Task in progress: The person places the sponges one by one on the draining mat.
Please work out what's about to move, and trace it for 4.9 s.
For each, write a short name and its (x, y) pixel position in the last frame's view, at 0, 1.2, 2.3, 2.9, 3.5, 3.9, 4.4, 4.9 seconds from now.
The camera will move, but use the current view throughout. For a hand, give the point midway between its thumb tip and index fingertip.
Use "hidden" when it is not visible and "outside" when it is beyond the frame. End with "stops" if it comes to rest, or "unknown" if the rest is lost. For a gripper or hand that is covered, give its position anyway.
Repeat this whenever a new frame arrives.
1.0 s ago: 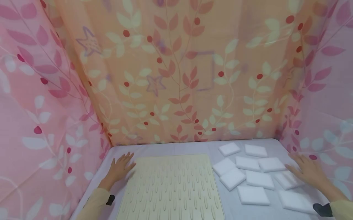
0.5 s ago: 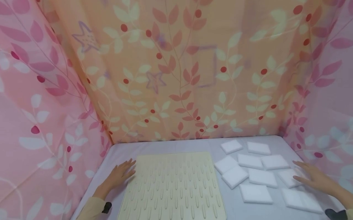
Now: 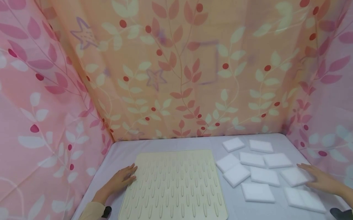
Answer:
white rectangular sponge: (296, 177) (300, 174) (270, 159) (243, 156) (223, 151) (215, 151) (208, 153) (207, 153)
right hand: (299, 173) (307, 175) (275, 162) (250, 158) (228, 153) (219, 152) (213, 154) (212, 153)

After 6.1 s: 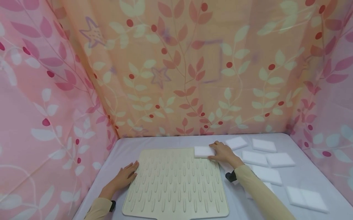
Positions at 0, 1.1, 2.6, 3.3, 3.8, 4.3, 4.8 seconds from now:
right hand: (208, 153) (225, 151) (262, 161) (280, 170) (291, 177) (303, 186) (309, 194)

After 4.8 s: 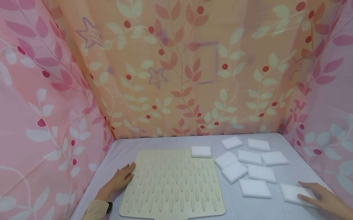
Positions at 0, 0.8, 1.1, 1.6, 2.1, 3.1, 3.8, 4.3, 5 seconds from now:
white rectangular sponge: (298, 194) (300, 193) (298, 187) (288, 178) (276, 172) (255, 165) (237, 161) (224, 161) (207, 162)
right hand: (302, 191) (306, 195) (304, 188) (295, 180) (283, 174) (259, 167) (240, 163) (228, 162) (210, 164)

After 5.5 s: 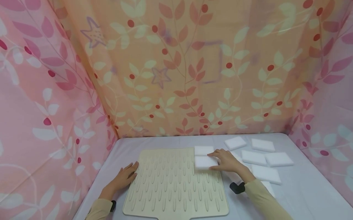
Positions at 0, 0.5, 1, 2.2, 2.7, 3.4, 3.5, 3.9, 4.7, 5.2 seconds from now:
right hand: (208, 164) (208, 163) (209, 164) (219, 160) (231, 158) (250, 157) (253, 157) (263, 158) (276, 163) (277, 160)

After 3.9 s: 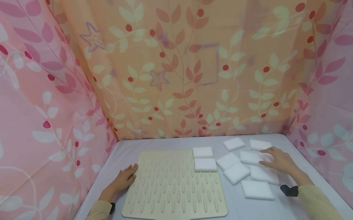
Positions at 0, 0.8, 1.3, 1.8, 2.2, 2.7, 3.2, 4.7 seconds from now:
white rectangular sponge: (278, 159) (278, 159) (278, 159) (277, 159) (277, 159) (276, 158) (276, 154) (257, 151)
right hand: (261, 158) (274, 163) (274, 160) (274, 162) (274, 161) (276, 161) (276, 158) (258, 153)

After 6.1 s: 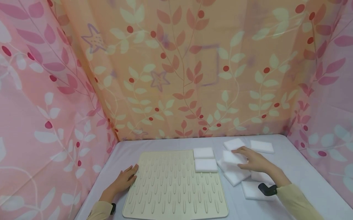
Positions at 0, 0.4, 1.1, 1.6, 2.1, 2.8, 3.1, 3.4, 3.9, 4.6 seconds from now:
white rectangular sponge: (234, 158) (227, 161) (215, 168) (208, 174) (207, 178) stops
right hand: (235, 160) (228, 163) (215, 170) (208, 175) (207, 179) (207, 180) (208, 180) (210, 179) (219, 170) (237, 158)

